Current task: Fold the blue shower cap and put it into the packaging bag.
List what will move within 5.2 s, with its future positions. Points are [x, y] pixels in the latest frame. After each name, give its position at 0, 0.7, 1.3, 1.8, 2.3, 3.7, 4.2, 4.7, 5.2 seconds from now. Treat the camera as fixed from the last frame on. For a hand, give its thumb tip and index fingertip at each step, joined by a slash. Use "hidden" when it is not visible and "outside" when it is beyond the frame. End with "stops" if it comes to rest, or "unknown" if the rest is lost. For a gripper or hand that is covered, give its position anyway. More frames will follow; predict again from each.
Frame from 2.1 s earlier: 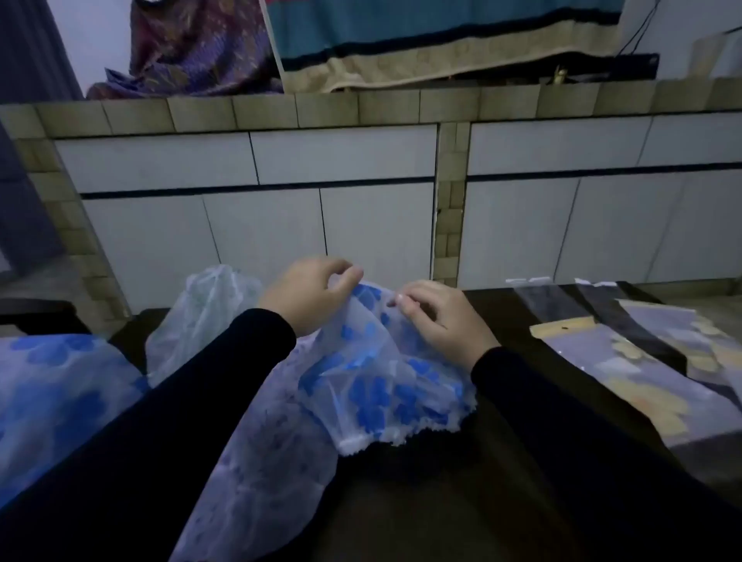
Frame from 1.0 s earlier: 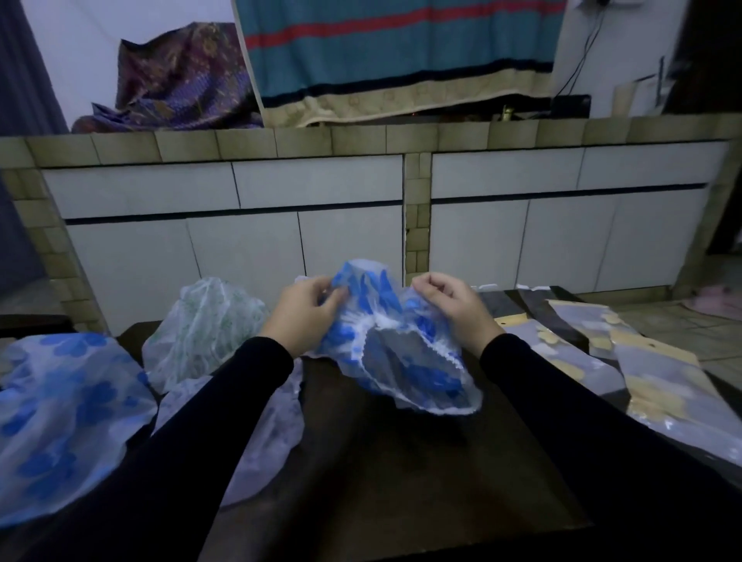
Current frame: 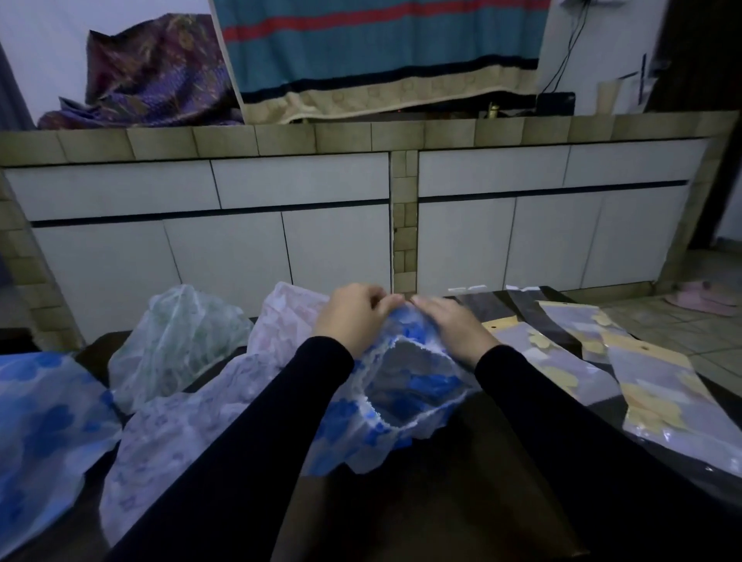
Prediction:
blue floral shower cap: [388, 388] [382, 391] [394, 388] [395, 406] [420, 418] [443, 427] [441, 413] [426, 416] [436, 432]
left hand: [398, 290]/[385, 312] [334, 313]/[334, 327] [351, 325]/[347, 325] [370, 324]/[362, 331] [392, 335]/[392, 345] [401, 340]/[374, 350] [397, 318]/[396, 318] [400, 346]/[378, 338] [397, 351]/[393, 346]
right hand: [403, 295]/[399, 314] [408, 346]/[412, 338] [418, 301]/[413, 325] [416, 320]/[409, 325] [428, 320]/[423, 325] [443, 338]/[443, 338] [440, 324]/[435, 364] [426, 345]/[446, 346] [428, 344]/[417, 328]

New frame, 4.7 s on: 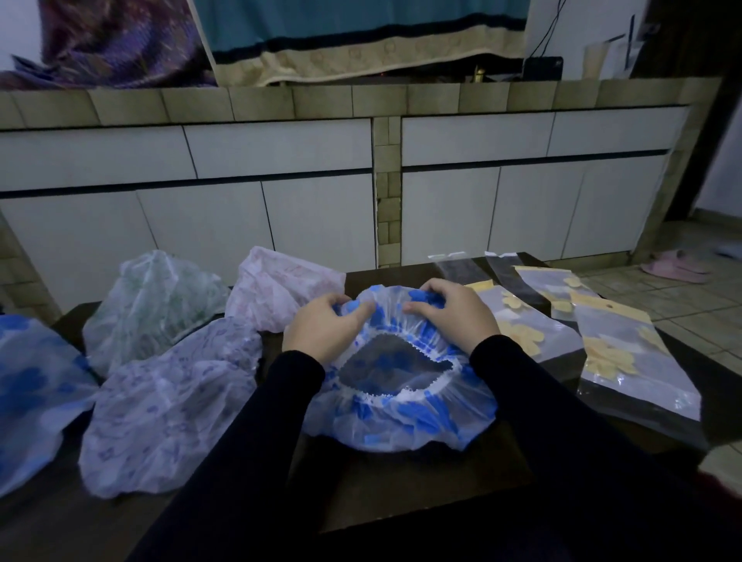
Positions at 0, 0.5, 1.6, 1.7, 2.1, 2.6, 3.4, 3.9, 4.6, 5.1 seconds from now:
blue floral shower cap: [398, 371] [408, 386] [408, 379] [406, 377] [400, 377] [390, 377] [396, 381] [398, 384] [398, 386] [393, 362]
left hand: [372, 303]/[352, 299] [370, 310]/[367, 305] [425, 394]/[376, 340] [417, 398]/[373, 341] [417, 393]/[371, 337] [403, 410]/[340, 377] [398, 355]/[370, 324] [405, 386]/[378, 338] [407, 411]/[373, 417] [374, 432]/[352, 406]
right hand: [399, 304]/[418, 305] [402, 304]/[392, 289] [412, 366]/[421, 337] [414, 357]/[421, 335] [400, 375]/[417, 343] [406, 369]/[416, 332] [389, 369]/[414, 326] [402, 376]/[418, 349] [435, 411]/[439, 406] [435, 370]/[445, 387]

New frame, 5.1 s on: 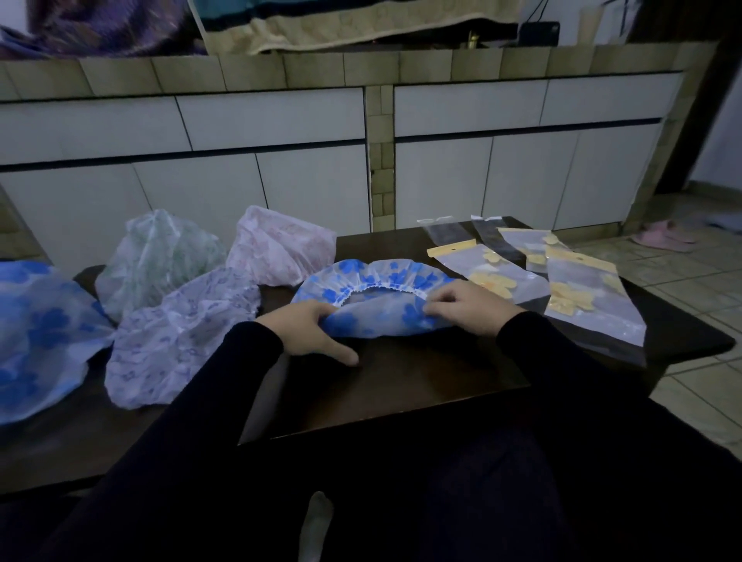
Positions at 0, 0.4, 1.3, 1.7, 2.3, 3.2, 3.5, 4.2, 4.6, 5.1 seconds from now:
blue floral shower cap: [377, 301] [385, 298] [370, 305] [369, 303] [378, 300] [369, 302] [358, 307] [361, 304] [372, 309] [369, 300]
left hand: [359, 358]/[341, 339] [345, 289]/[332, 287] [322, 291]/[316, 292] [318, 286]/[319, 281] [357, 274]/[359, 277] [368, 296]/[344, 296] [329, 303]/[332, 291] [376, 313]/[345, 289] [364, 309]/[348, 288] [371, 338]/[369, 336]
right hand: [414, 308]/[424, 324] [427, 277]/[429, 288] [404, 272]/[409, 269] [399, 263]/[401, 266] [394, 263]/[401, 263] [374, 286]/[369, 278] [365, 297]/[361, 278] [364, 299]/[367, 264] [371, 307]/[368, 292] [375, 326]/[375, 325]

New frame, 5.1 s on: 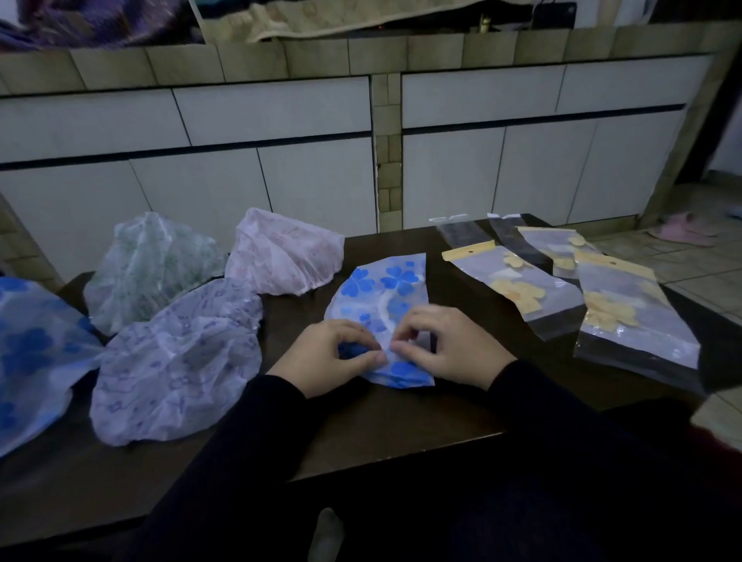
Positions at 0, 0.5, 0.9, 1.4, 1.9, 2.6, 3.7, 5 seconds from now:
blue floral shower cap: [383, 315] [387, 314] [388, 311] [386, 312] [387, 314] [384, 308] [384, 308] [380, 300]
left hand: [385, 358]/[383, 355] [397, 365]/[384, 364] [386, 355]/[382, 357] [384, 350]/[380, 349] [402, 371]/[394, 361] [389, 337]/[379, 342] [378, 354]/[377, 342] [365, 323]/[377, 325]
right hand: [390, 345]/[389, 343] [415, 366]/[407, 358] [417, 344]/[412, 347] [411, 345]/[415, 342] [404, 361]/[415, 345] [411, 324]/[419, 330] [403, 344]/[410, 331] [414, 319]/[404, 317]

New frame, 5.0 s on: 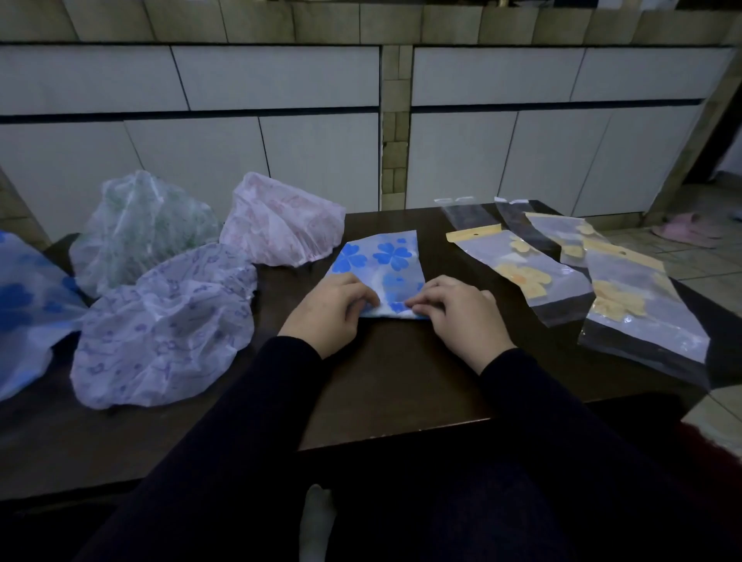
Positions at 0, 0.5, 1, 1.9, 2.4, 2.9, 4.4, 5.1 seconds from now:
blue floral shower cap: [380, 276] [382, 275] [380, 269] [378, 270] [375, 268] [374, 262] [382, 262] [386, 264]
left hand: [364, 299]/[377, 302] [370, 308]/[375, 297] [366, 302]/[364, 299] [356, 287]/[364, 287] [370, 301]/[361, 285] [362, 276]/[359, 282] [366, 262]/[367, 268] [374, 283]/[366, 266]
right hand: [415, 298]/[405, 296] [406, 308]/[414, 296] [410, 291]/[420, 290] [404, 283]/[421, 279] [402, 277]/[412, 285] [391, 273]/[411, 285] [399, 266]/[404, 268] [389, 279]/[405, 266]

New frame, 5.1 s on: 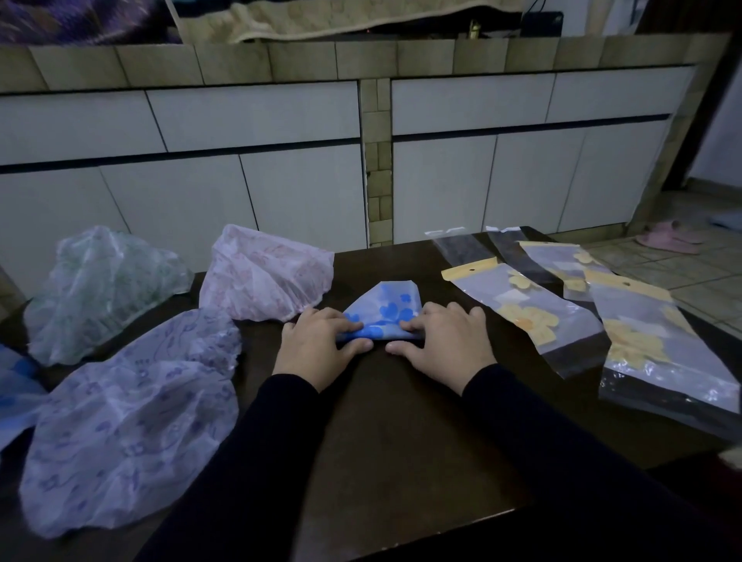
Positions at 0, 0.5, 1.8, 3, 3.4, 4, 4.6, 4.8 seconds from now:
blue floral shower cap: [383, 315] [387, 318] [393, 319] [396, 326] [399, 325] [396, 328] [400, 333] [403, 326]
left hand: [371, 338]/[360, 318] [362, 321]/[362, 328] [374, 317]/[372, 318] [385, 323]/[382, 315] [379, 320]/[379, 311] [400, 330]/[389, 313] [401, 335]/[397, 319] [402, 329]/[396, 313]
right hand: [387, 333]/[403, 315] [403, 317]/[409, 322] [412, 315]/[412, 311] [407, 319]/[411, 308] [407, 309]/[410, 299] [404, 322]/[405, 305] [411, 328]/[407, 316] [446, 321]/[454, 285]

